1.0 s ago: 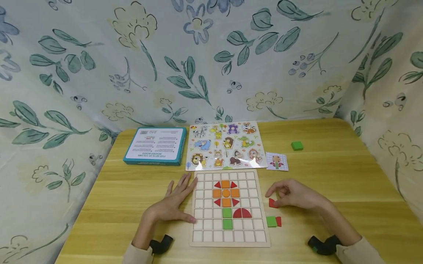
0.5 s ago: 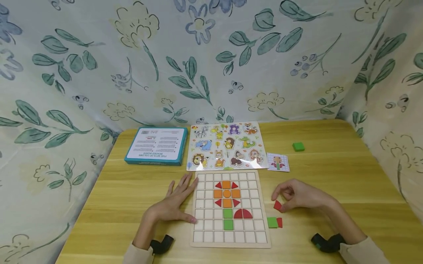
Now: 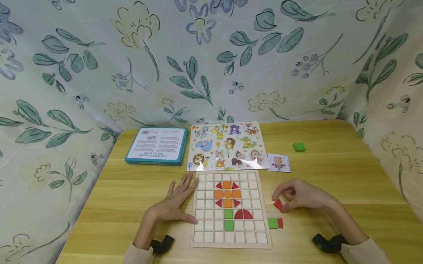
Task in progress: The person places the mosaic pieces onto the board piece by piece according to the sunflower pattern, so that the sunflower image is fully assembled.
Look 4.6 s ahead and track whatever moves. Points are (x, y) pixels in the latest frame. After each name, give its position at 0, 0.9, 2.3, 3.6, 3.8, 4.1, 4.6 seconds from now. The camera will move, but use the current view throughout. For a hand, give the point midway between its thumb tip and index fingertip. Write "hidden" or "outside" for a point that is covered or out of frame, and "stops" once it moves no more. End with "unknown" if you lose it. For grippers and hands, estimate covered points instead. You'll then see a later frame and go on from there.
red quarter-circle mosaic piece: (278, 205) (265, 202) (239, 225) stops
green square mosaic piece: (273, 223) (273, 223) hidden (273, 224) (272, 221) (271, 210) (269, 201)
red quarter-circle mosaic piece: (280, 223) (280, 223) (280, 223) (280, 223) (280, 223) (279, 211) (277, 201)
right hand: (282, 206) (267, 205) (238, 228) (275, 220) (275, 218) (275, 208) (275, 204)

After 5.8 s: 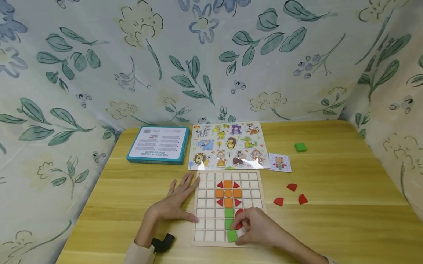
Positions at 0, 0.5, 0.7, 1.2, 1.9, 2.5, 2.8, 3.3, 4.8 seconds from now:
red quarter-circle mosaic piece: (279, 201) (279, 201) (279, 201) (279, 201) (279, 201) (275, 201) (271, 197) (269, 194) (219, 210)
right hand: (236, 239) (236, 240) (235, 240) (234, 239) (278, 198) (279, 202) (274, 199) (271, 195) (220, 212)

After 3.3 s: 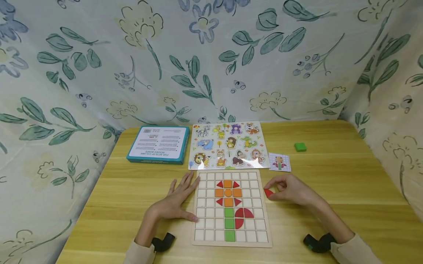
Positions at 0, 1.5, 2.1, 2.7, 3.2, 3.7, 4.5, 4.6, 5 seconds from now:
red quarter-circle mosaic piece: (268, 193) (219, 209) (218, 211) stops
right hand: (271, 194) (220, 212) (219, 214) (220, 215) (222, 215) (220, 215) (219, 215) (218, 214) (236, 203)

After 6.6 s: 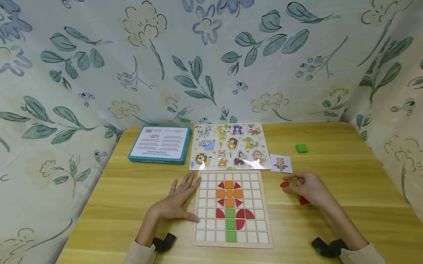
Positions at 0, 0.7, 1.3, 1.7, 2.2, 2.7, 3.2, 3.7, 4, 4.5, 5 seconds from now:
red quarter-circle mosaic piece: (286, 185) (283, 184) (219, 207) (211, 213) stops
red quarter-circle mosaic piece: (303, 201) (303, 201) (303, 201) (303, 201) (303, 201) (303, 201) (303, 200) (303, 199) (303, 199) (300, 196) (296, 195)
right hand: (287, 185) (286, 185) (222, 209) (214, 217) (213, 216) (228, 209) (288, 193) (302, 198) (305, 198) (304, 196) (301, 193)

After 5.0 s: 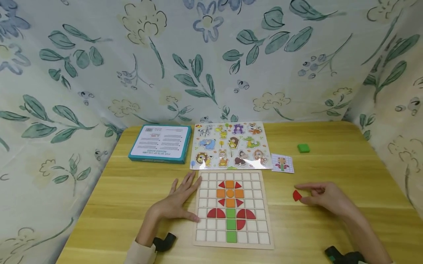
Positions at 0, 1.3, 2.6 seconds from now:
red quarter-circle mosaic piece: (297, 196) (267, 194) hidden
right hand: (303, 194) (270, 195) unknown

